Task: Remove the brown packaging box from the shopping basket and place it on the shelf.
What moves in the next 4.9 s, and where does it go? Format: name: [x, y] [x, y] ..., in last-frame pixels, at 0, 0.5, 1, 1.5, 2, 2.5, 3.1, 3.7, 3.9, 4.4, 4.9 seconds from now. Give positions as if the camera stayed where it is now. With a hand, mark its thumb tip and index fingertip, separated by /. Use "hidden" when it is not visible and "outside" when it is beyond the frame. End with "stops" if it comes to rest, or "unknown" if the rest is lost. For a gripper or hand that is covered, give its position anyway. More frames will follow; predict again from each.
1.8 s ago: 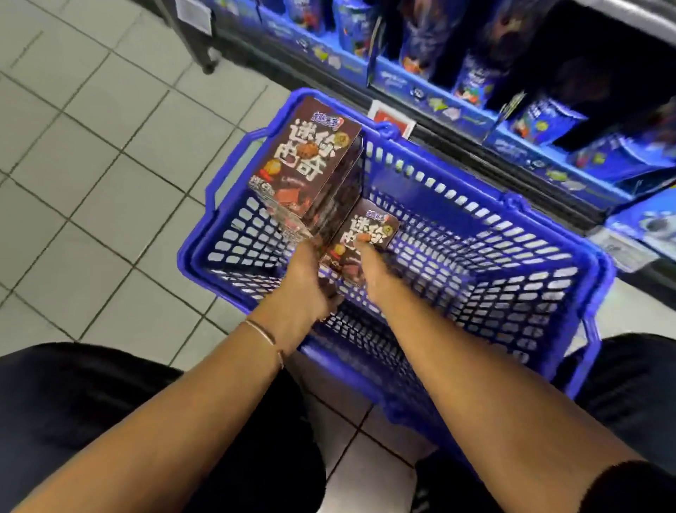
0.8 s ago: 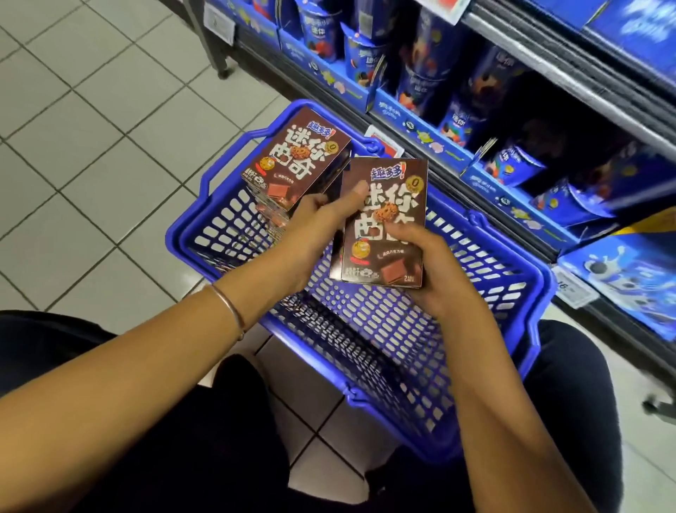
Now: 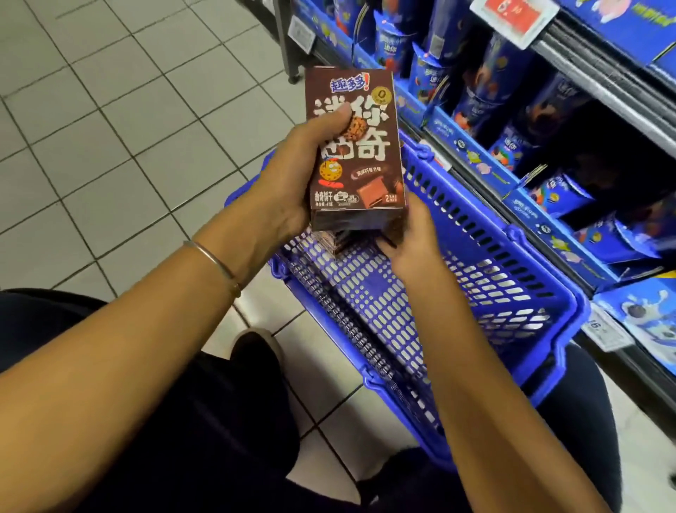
brown mini cookie box: [362, 144] [362, 144] [359, 135] [477, 135] [458, 115] [460, 109] hidden hidden hidden hidden hidden
brown mini cookie box: [354, 143] [290, 138] [291, 141] [338, 153] [354, 187] hidden hidden hidden hidden hidden hidden
brown mini cookie box: hidden hidden hidden [419, 166] [388, 164] [381, 166] outside hidden hidden hidden hidden
left hand: [350, 121]/[369, 137] [283, 110]/[301, 126] [285, 120]/[302, 138] [343, 134]/[335, 147] [370, 118]/[375, 159] [367, 115]/[371, 152] outside unknown
right hand: [403, 185]/[381, 192] [346, 199]/[346, 199] [342, 173]/[352, 190] [478, 172]/[460, 159] [464, 171]/[431, 158] [454, 181]/[429, 166] outside unknown

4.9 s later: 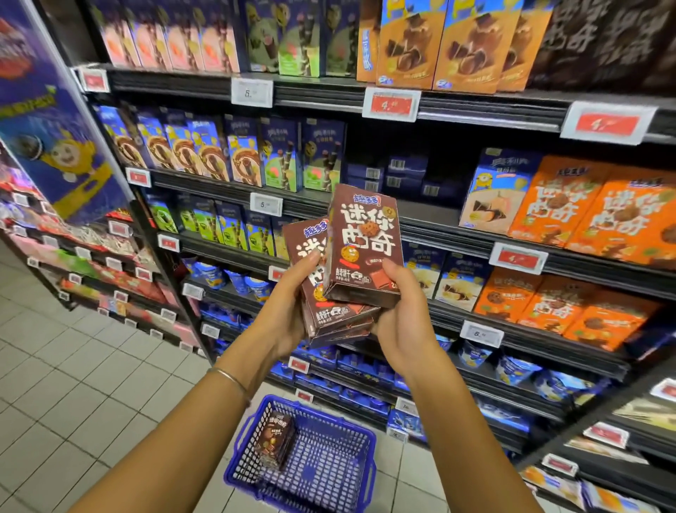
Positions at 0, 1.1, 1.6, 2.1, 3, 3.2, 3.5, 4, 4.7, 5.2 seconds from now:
brown mini cookie box: [364, 241] [455, 128] outside outside [643, 32] [638, 35] [641, 31] [667, 12] stops
brown mini cookie box: hidden [400, 192] [495, 136] outside outside outside hidden hidden hidden hidden
brown mini cookie box: [320, 275] [393, 178] [452, 189] [609, 62] outside outside outside outside [578, 3] [603, 14]
brown mini cookie box: [340, 334] hidden [497, 148] outside outside outside outside outside outside outside
left hand: [324, 255]/[339, 261] [401, 165]/[389, 158] [447, 190]/[445, 173] [613, 50]/[658, 22] outside outside outside outside outside [610, 3]/outside
right hand: [382, 263]/[355, 261] [475, 161]/[461, 144] [669, 63]/[673, 51] [659, 66]/outside [646, 64]/[648, 70] [642, 65]/[654, 64] [646, 62]/[655, 65] outside outside outside

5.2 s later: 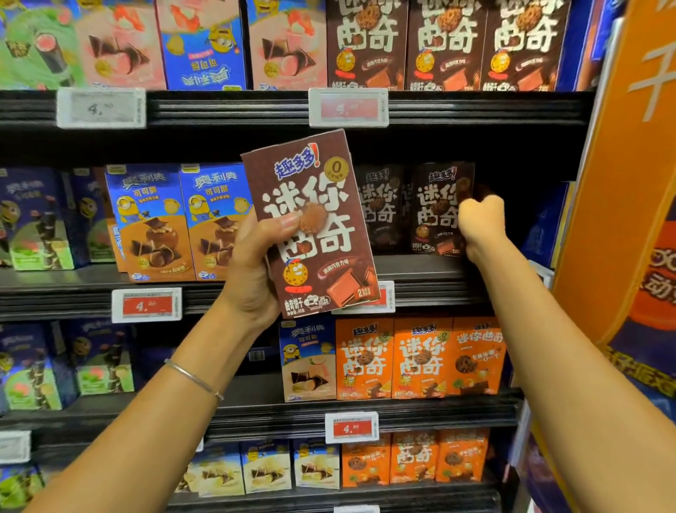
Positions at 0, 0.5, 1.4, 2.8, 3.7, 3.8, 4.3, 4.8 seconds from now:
brown mini cookie box: hidden hidden hidden [354, 213] [327, 210] [326, 210] [325, 209] hidden
brown mini cookie box: [311, 224] [325, 226] [329, 226] [255, 245] [255, 260] [254, 260] [269, 254] [378, 211]
brown mini cookie box: [441, 208] [432, 206] [417, 202] stops
left hand: [297, 228]/[303, 200] [315, 228]/[312, 200] [323, 227]/[312, 202] [210, 204]/[226, 215] [210, 218]/[224, 225] [209, 218]/[224, 225] [224, 214]/[243, 222] [334, 172]/[324, 178]
right hand: [465, 209]/[464, 201] [444, 195]/[457, 190] [410, 171]/[416, 174] [365, 202]/[379, 204] [342, 216]/[346, 221] [340, 213]/[344, 217] [342, 189]/[348, 194] [392, 205]/[402, 191]

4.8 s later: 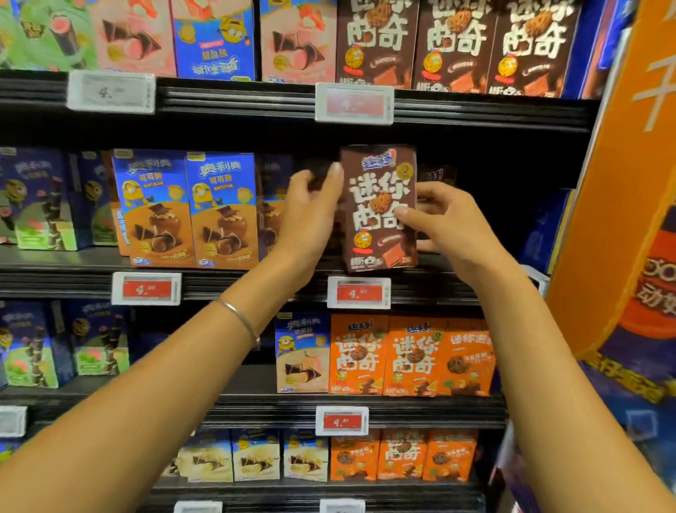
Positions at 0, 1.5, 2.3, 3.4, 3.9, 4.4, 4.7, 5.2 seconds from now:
brown mini cookie box: [437, 178] [432, 206] [433, 207] hidden hidden hidden hidden hidden
left hand: [337, 168]/[327, 173] [384, 207]/[368, 165] [391, 189]/[357, 193] outside outside outside outside outside
right hand: [393, 203]/[404, 189] [427, 202]/[441, 209] [450, 190]/[458, 196] outside outside outside outside outside

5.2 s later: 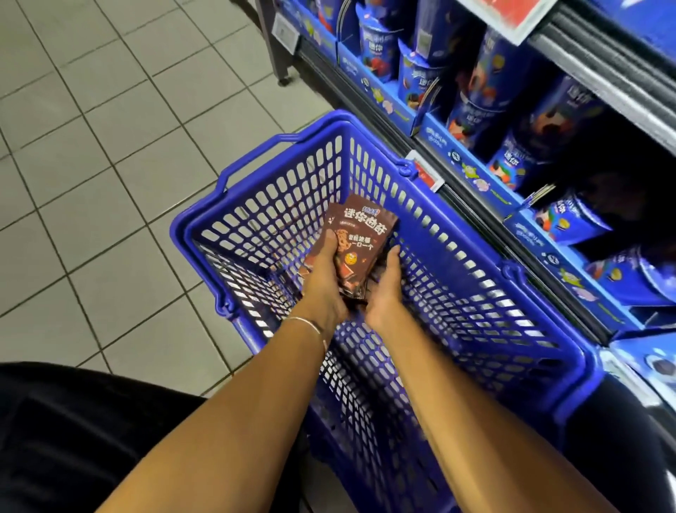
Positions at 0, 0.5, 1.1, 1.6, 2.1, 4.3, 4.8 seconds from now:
brown mini cookie boxes: [351, 241] [373, 253] [366, 258] [325, 225] [295, 247] hidden hidden
brown mini cookie box: hidden hidden hidden [349, 285] [350, 261] hidden hidden
left hand: [341, 230]/[360, 255] [345, 229]/[350, 257] [329, 252]/[329, 267] [338, 204]/[337, 224] [303, 223]/[303, 241] unknown
right hand: [393, 245]/[355, 256] [360, 253]/[348, 264] [352, 263]/[348, 264] [378, 224]/[380, 235] [319, 289]/[340, 267] unknown

